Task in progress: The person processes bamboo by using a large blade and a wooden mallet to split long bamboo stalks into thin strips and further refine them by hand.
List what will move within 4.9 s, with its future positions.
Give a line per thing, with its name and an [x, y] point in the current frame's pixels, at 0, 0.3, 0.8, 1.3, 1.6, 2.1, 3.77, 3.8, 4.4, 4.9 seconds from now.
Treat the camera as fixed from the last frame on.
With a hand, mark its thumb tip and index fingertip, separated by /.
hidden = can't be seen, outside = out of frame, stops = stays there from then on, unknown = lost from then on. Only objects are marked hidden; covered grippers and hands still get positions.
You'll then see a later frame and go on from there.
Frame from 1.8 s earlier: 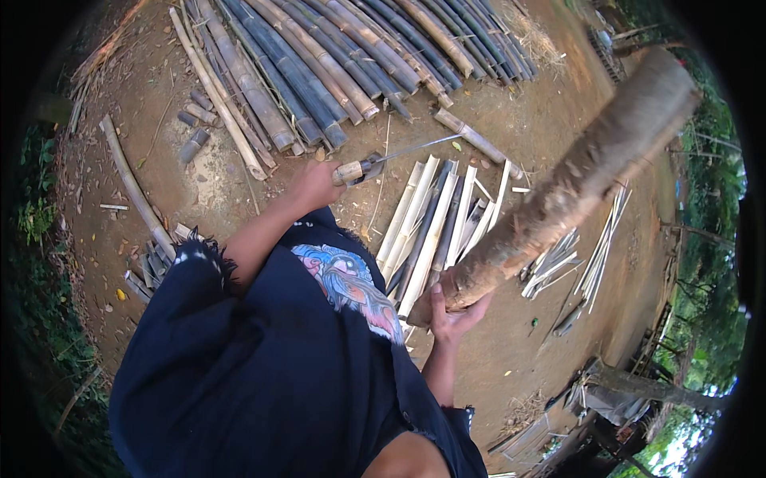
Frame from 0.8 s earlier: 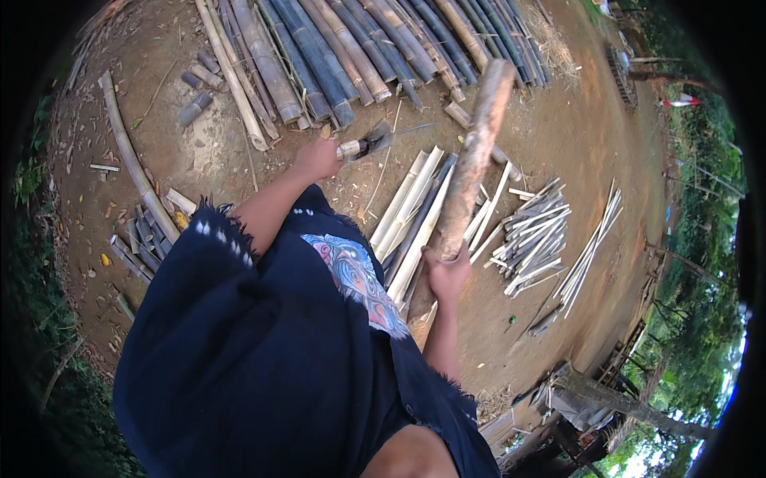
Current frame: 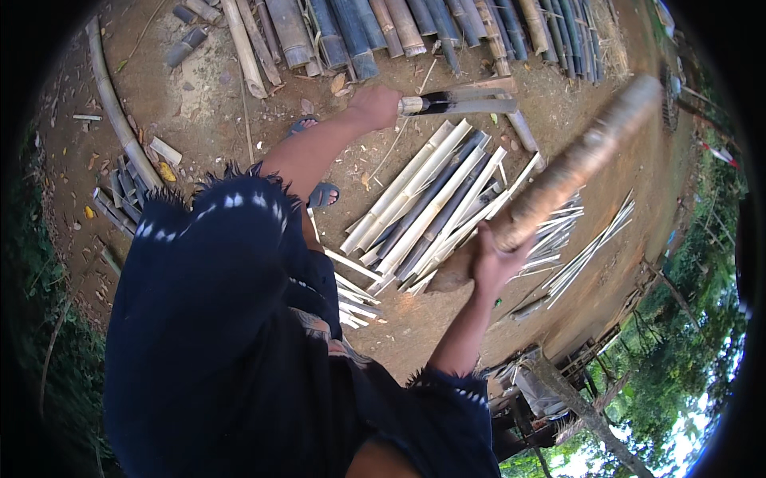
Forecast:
machete with wooden handle: [429, 103] [434, 115] [427, 114] [408, 115] [403, 115] [408, 120] [405, 122] [406, 122] [412, 123] [380, 123]
thick wooden log mallet: [557, 182] [547, 202] [567, 244] [510, 179] [428, 164] [469, 158] [451, 164] [459, 168] [464, 189] [428, 150]
narrow bamboo strip with black patch: [469, 91] [477, 114] [478, 112] [473, 107] [480, 111] [504, 131] [493, 144] [496, 141] [479, 130] [467, 128]
narrow dark-backed bamboo strip: [472, 105] [481, 124] [484, 121] [477, 119] [472, 118] [482, 134] [466, 147] [468, 144] [458, 138] [446, 148]
left hand: [391, 120]/[394, 109] [392, 122]/[398, 110] [390, 122]/[395, 111] [374, 119]/[377, 111] [367, 121]/[371, 114] [386, 128]/[390, 116] [382, 127]/[383, 123] [381, 128]/[383, 125] [386, 131]/[386, 126] [363, 129]/[361, 122]
right hand: [483, 224]/[527, 219] [468, 207]/[516, 218] [512, 206]/[554, 242] [453, 207]/[498, 209] [396, 203]/[433, 186] [421, 182]/[462, 182] [430, 174]/[462, 173] [435, 173]/[469, 176] [441, 187]/[474, 193] [407, 169]/[434, 162]

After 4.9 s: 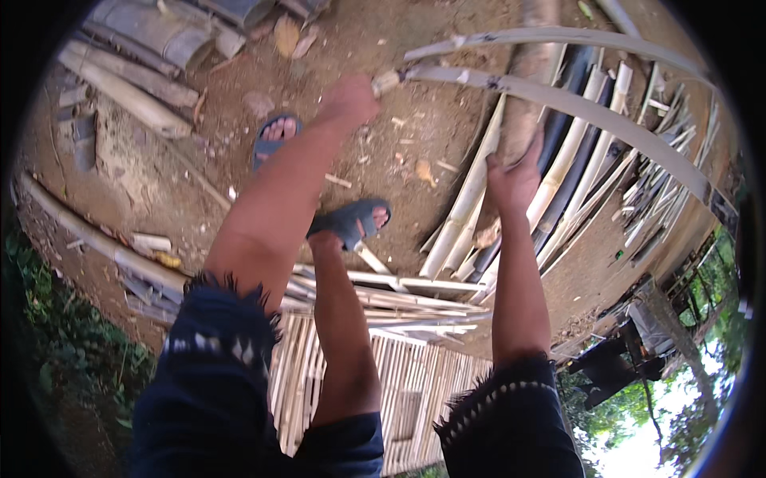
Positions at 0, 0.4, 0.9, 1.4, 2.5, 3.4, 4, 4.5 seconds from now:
machete with wooden handle: [405, 75] [411, 96] [363, 171] [338, 182] [337, 158] [334, 177] [430, 228] [344, 222]
thick wooden log mallet: [524, 102] [485, 138] [470, 114] [453, 132] stops
narrow bamboo strip with black patch: [569, 37] [599, 101] [464, 174] [452, 166] [416, 175] [448, 322] [282, 321] [359, 323]
narrow dark-backed bamboo strip: [586, 110] [558, 108] [493, 112] [493, 112] [493, 112] hidden hidden hidden
left hand: [375, 102]/[367, 88] [381, 136]/[371, 130] [349, 216]/[334, 215] [320, 221]/[299, 213] [322, 201]/[298, 184] [314, 209]/[288, 203] [406, 247]/[382, 214] [325, 238]/[300, 222]
right hand: [496, 155]/[546, 126] [447, 180]/[489, 166] [404, 179]/[417, 178] [446, 175]/[464, 164] [423, 221]/[423, 231] [344, 440]/[331, 444] [180, 416]/[174, 420] [296, 340]/[303, 326]

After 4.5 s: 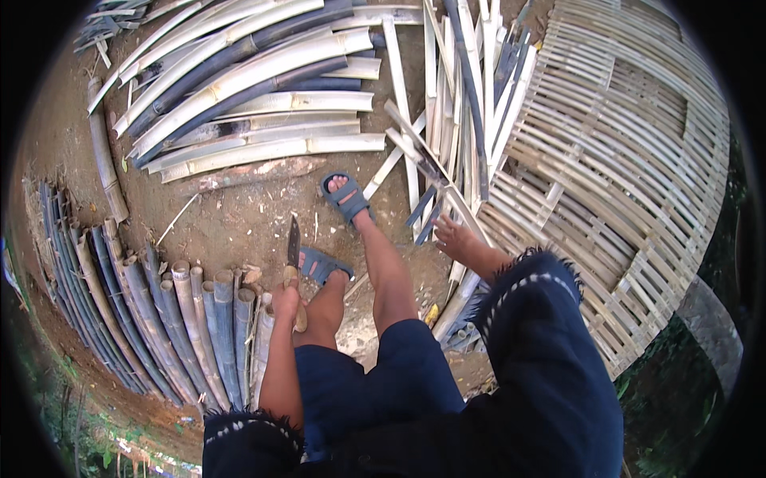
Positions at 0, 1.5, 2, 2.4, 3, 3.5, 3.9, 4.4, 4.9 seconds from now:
machete with wooden handle: [293, 258] [311, 231] [300, 245] [272, 282] outside outside outside [181, 462] [178, 466]
narrow bamboo strip with black patch: [440, 182] [521, 137] [447, 122] hidden hidden hidden hidden hidden hidden
wide split bamboo slat: [257, 136] [257, 136] [281, 129] [232, 204] [230, 386] [194, 365] [174, 366] [179, 365] [184, 361]
left hand: [294, 276]/[295, 284] [312, 256]/[314, 264] [316, 259]/[319, 265] [296, 304]/[303, 308] outside outside outside outside/[231, 468] outside/[225, 472]
right hand: [450, 253]/[439, 241] [526, 148]/[550, 144] [344, 128]/[342, 115] [352, 211]/[350, 201] [257, 414]/[261, 399] [185, 407]/[201, 402] [173, 413]/[179, 404] [180, 417]/[183, 405] [179, 411]/[181, 397]

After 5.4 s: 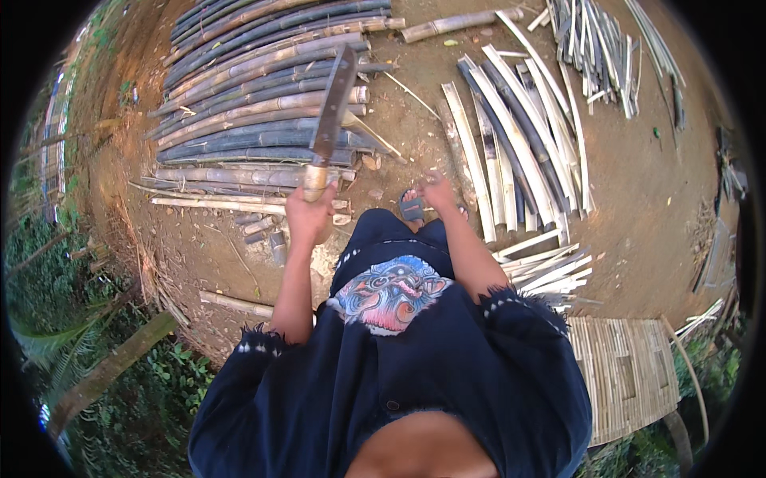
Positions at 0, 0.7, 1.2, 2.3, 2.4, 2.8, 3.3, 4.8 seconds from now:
machete with wooden handle: [328, 129] [196, 139] [232, 160] [371, 149] [371, 147] [356, 144] [356, 193] [391, 131]
thick wooden log mallet: [456, 149] [456, 149] [466, 127] [362, 248] [358, 243] hidden [351, 246] [445, 107]
wide split bamboo slat: [365, 129] [286, 148] [317, 150] [379, 151] [377, 152] [364, 163] [348, 188] [394, 78]
left hand: [336, 185]/[330, 191] [209, 189]/[210, 201] [257, 208]/[258, 217] [373, 195]/[360, 187] [376, 192]/[362, 185] [362, 194]/[351, 187] [354, 228]/[348, 223] [390, 155]/[383, 148]
right hand: [418, 180]/[425, 174] [460, 196]/[472, 187] [460, 185]/[477, 177] [484, 242]/[506, 203] [477, 238]/[497, 197] unknown

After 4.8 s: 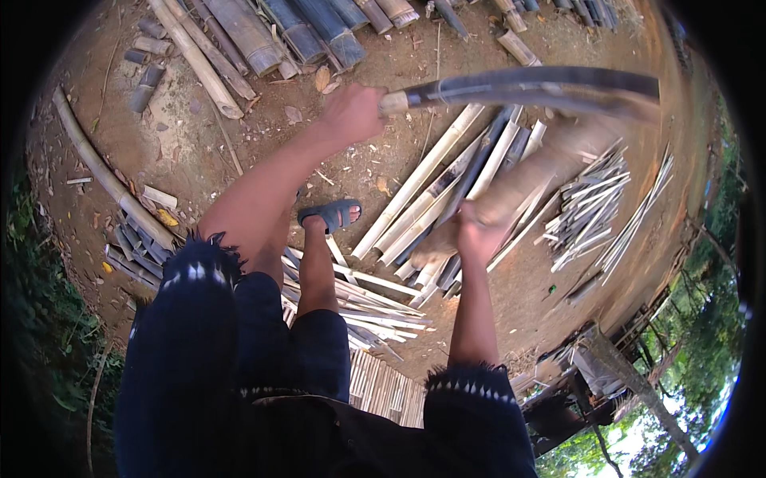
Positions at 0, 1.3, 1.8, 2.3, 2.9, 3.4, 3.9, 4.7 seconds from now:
machete with wooden handle: [421, 97] [406, 77] [409, 75] [386, 118] [380, 107] [368, 103] [351, 107] [327, 145]
thick wooden log mallet: [527, 179] [586, 142] [625, 242] [462, 194] [428, 165] [489, 159] [499, 156] [398, 128]
wide split bamboo slat: [533, 81] [499, 57] [512, 61] [522, 106] [526, 85] [479, 66] [438, 72] [388, 68]
thin gray bamboo strip: [539, 102] [526, 36] [532, 37] [531, 130] [520, 106] [471, 83] [449, 119] [421, 169]
left hand: [384, 120]/[383, 100] [362, 104]/[362, 82] [363, 97]/[360, 82] [352, 133]/[353, 127] [347, 121]/[347, 113] [342, 118]/[339, 110] [331, 125]/[326, 117] [317, 167]/[309, 162]
right hand: [468, 203]/[507, 198] [508, 184]/[550, 178] [621, 208]/[624, 209] [439, 248]/[462, 239] [417, 194]/[444, 187] [416, 179]/[446, 174] [426, 153]/[457, 152] [392, 170]/[383, 178]

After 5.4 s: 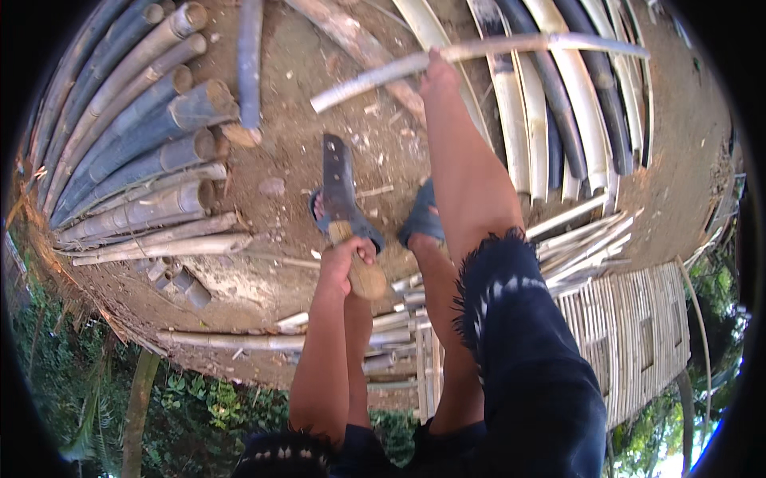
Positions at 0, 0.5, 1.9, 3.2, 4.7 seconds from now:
machete with wooden handle: [340, 206] [358, 216] [240, 199] hidden hidden
wide split bamboo slat: [250, 54] [250, 54] [261, 36] [178, 477] hidden
thin gray bamboo strip: [479, 50] [577, 270] hidden hidden hidden
left hand: [362, 239]/[358, 243] [374, 267]/[368, 267] [259, 251]/[263, 252] outside unknown
right hand: [431, 45]/[431, 56] [561, 259]/[558, 267] [261, 54]/[282, 46] [140, 421]/[144, 379] unknown

